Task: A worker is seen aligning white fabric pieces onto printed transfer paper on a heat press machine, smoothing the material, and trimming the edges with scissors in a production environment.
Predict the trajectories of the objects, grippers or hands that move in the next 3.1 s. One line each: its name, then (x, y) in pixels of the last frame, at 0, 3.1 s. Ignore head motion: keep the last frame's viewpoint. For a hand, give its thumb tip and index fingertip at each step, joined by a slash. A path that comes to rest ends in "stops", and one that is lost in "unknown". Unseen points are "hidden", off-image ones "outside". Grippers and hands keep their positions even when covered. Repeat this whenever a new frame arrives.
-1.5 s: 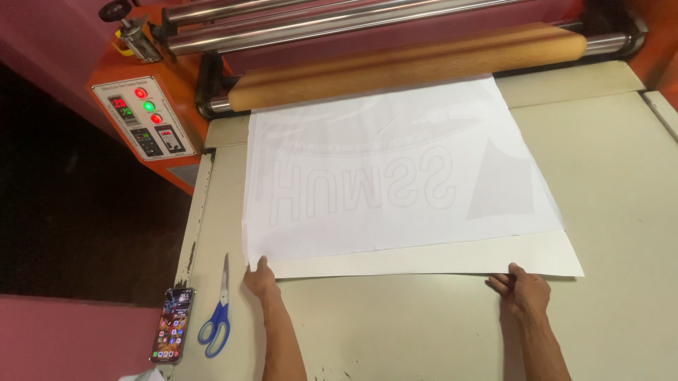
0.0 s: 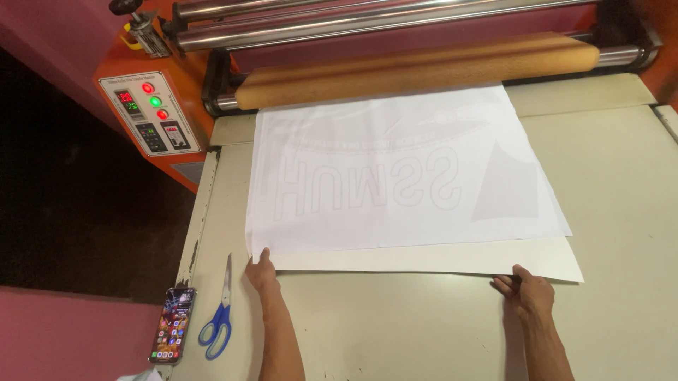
white fabric piece on transfer paper: (400, 182) outside
left hand: (265, 249)/(260, 252) outside
right hand: (513, 267)/(521, 276) outside

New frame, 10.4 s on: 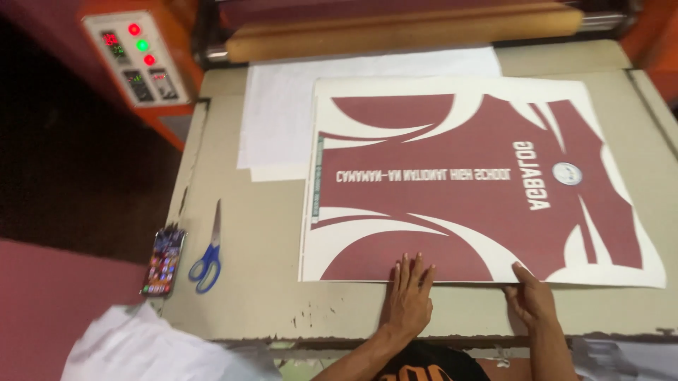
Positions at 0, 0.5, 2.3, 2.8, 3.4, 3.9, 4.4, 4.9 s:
maroon jersey-print transfer sheet: (466, 178) (461, 178) (563, 225) (594, 236) (577, 235) (577, 235) (577, 235) (564, 233)
blue-handled scissors: (211, 254) (211, 254) (211, 254) (211, 254) (218, 268) (324, 314) (364, 309) (351, 317)
left hand: (428, 300)/(435, 267) (452, 318)/(454, 316) (475, 361)/(466, 362) outside (255, 242)/(241, 232) (328, 272)/(334, 255) (373, 287)/(392, 269) (364, 170)/(348, 160)

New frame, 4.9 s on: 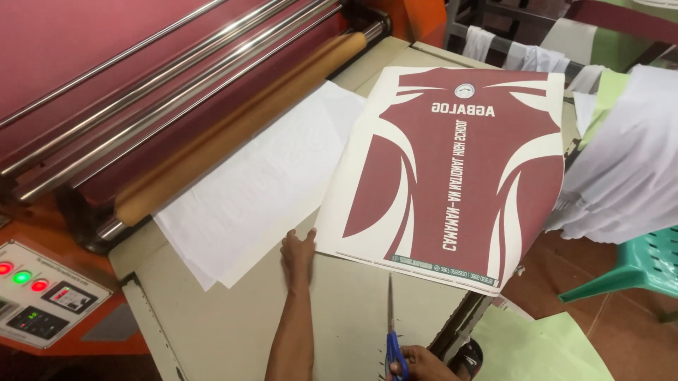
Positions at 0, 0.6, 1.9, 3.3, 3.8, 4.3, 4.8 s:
maroon jersey-print transfer sheet: (456, 167) (462, 166) (470, 176) (472, 177) (468, 179) (472, 183) (472, 184)
blue-handled scissors: (392, 339) (377, 337) (382, 348) (371, 294) (366, 286) (359, 273) (359, 267)
left hand: (313, 229)/(294, 232) (343, 231)/(324, 245) (343, 254)/(335, 259) (348, 276)/(343, 270) (349, 289)/(342, 277) (344, 293)/(337, 280) (343, 300)/(336, 286)
right hand: (386, 364)/(391, 365) (387, 341)/(376, 363) (394, 355)/(381, 378) (376, 297)/(370, 312) (369, 285)/(369, 301) (361, 273)/(363, 287) (358, 270)/(363, 282)

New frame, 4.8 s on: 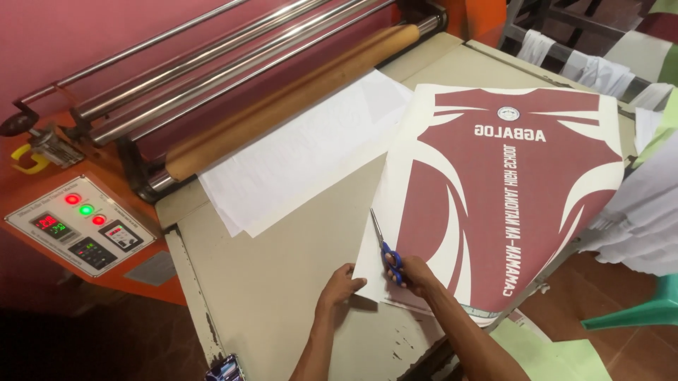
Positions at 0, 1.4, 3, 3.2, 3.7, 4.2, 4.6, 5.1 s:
maroon jersey-print transfer sheet: (509, 190) (501, 182) (501, 182) (501, 182) (501, 182) (502, 197) (518, 196) (466, 215)
blue-handled scissors: (387, 252) (459, 377) (192, 294) (197, 299) (197, 305) (197, 312) stops
left hand: (366, 281)/(360, 268) outside (200, 296)/(185, 303) (208, 286)/(190, 286) (499, 376)/(519, 379) (500, 324)/(486, 317) (502, 323)/(476, 327) (433, 310)/(395, 291)
right hand: (385, 255)/(387, 267) outside (526, 328)/(522, 326) (521, 331)/(516, 331) outside outside (668, 240)/(655, 248) (588, 170)/(574, 182)

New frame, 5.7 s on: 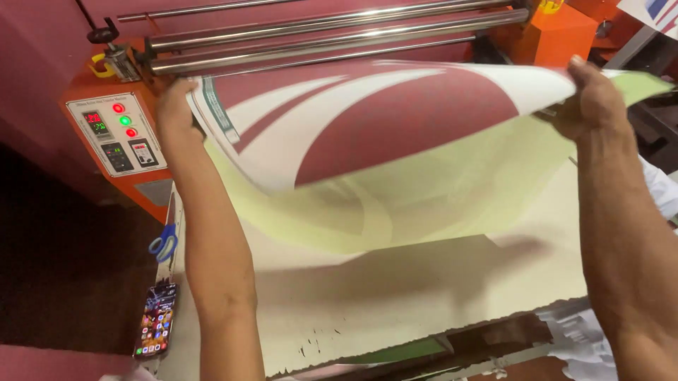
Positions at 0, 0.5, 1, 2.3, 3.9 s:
maroon jersey-print transfer sheet: (392, 143) (399, 147) (381, 179) (368, 203) (405, 198)
left hand: (195, 83)/(192, 90) (172, 112)/(164, 97) (254, 204)/(236, 206) (359, 294)/(342, 265) (438, 278)/(413, 268)
right hand: (574, 61)/(566, 68) (583, 151)/(596, 141) (455, 237)/(458, 246) (600, 310)/(588, 311) unknown

